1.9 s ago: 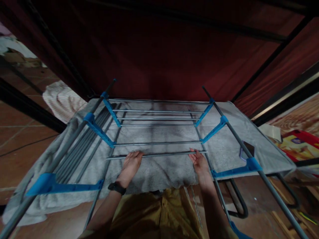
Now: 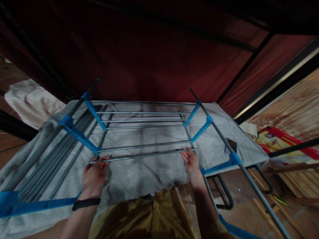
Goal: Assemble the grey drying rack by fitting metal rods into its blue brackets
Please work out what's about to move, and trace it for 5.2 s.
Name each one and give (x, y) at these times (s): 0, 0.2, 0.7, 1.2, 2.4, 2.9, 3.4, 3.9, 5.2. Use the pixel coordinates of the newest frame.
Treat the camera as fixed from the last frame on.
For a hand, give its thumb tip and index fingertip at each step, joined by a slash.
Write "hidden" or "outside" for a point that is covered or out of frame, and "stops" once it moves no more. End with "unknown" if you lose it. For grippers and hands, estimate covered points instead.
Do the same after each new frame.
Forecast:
left hand: (104, 161)/(98, 159) (103, 161)/(98, 160) (108, 161)/(107, 159) (118, 162)/(118, 159) (122, 161)/(120, 161) (126, 162)/(126, 160) (116, 161)/(117, 161) (107, 162)/(106, 161) (112, 161)/(110, 161)
right hand: (187, 150)/(189, 150) (188, 149)/(190, 150) (187, 150)/(188, 149) (183, 150)/(185, 150) (186, 151)/(188, 152) (182, 152)/(184, 153) (179, 154)/(181, 154) (179, 154)/(180, 153) (184, 149)/(186, 151)

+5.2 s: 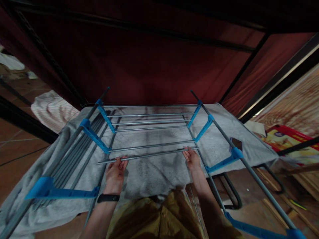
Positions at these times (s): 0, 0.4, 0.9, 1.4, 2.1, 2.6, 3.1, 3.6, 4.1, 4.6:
left hand: (121, 160)/(119, 160) (129, 160)/(127, 159) (127, 159)/(126, 159) (128, 159)/(130, 157) (128, 157)/(130, 159) (124, 159)/(124, 159) (127, 157)/(125, 162) (120, 158)/(120, 160) (119, 157)/(119, 162) (114, 160)/(118, 159)

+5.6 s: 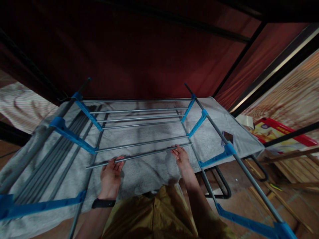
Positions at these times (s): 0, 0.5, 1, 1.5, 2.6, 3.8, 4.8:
grey metal rod: (147, 153) (145, 155) (144, 155) (147, 157) (148, 155) (138, 139) (160, 139)
left hand: (116, 160)/(116, 160) (113, 161)/(113, 162) (114, 158)/(113, 165) (117, 158)/(116, 164) (132, 157)/(130, 161) (152, 141)/(148, 130) (160, 144)/(165, 135)
right hand: (177, 146)/(178, 148) (181, 146)/(180, 146) (182, 146)/(181, 146) (178, 149)/(179, 149) (168, 152)/(170, 151) (159, 144)/(158, 145) (168, 149)/(169, 147)

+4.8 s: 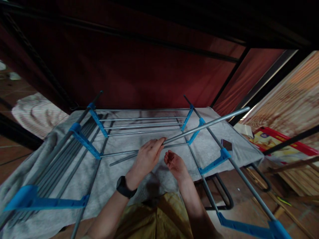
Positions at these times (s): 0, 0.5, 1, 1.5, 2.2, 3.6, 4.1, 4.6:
grey metal rod: (162, 143) (154, 153) (148, 160) (148, 162) (150, 162) stops
left hand: (162, 147)/(167, 140) (153, 157)/(157, 151) (150, 163)/(154, 159) (146, 166)/(151, 162) (128, 168)/(131, 166) (103, 168)/(96, 171) (107, 170)/(107, 168) (116, 170)/(116, 167)
right hand: (169, 155)/(170, 152) (181, 149)/(181, 147) (185, 148)/(185, 149) (184, 150)/(185, 150) (187, 153)/(188, 152) (188, 153)/(188, 153) (183, 151)/(185, 150) (182, 151)/(183, 150)

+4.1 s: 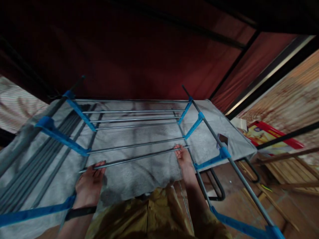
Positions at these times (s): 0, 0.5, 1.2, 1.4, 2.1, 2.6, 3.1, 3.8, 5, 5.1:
left hand: (95, 169)/(95, 167) (106, 169)/(105, 165) (104, 165)/(103, 167) (104, 166)/(103, 167) (110, 165)/(108, 167) (114, 163)/(110, 169) (122, 163)/(119, 167) (130, 168)/(135, 162) (122, 167)/(126, 162) (121, 167)/(126, 162)
right hand: (179, 146)/(181, 146) (178, 146)/(179, 145) (179, 146)/(180, 146) (178, 147)/(179, 147) (176, 151)/(177, 150) (167, 156)/(169, 154) (166, 155)/(168, 154) stops

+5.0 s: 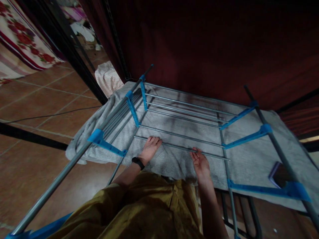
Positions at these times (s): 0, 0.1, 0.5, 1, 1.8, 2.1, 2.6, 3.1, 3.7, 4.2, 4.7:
right hand: (197, 152)/(199, 152) (197, 152)/(199, 152) (198, 151)/(200, 151) (204, 150)/(205, 151) (203, 151)/(204, 152) (203, 150)/(204, 152) (203, 150)/(204, 152) (203, 150)/(204, 152) (203, 150)/(204, 152) (207, 152)/(206, 152) (209, 156)/(209, 155)

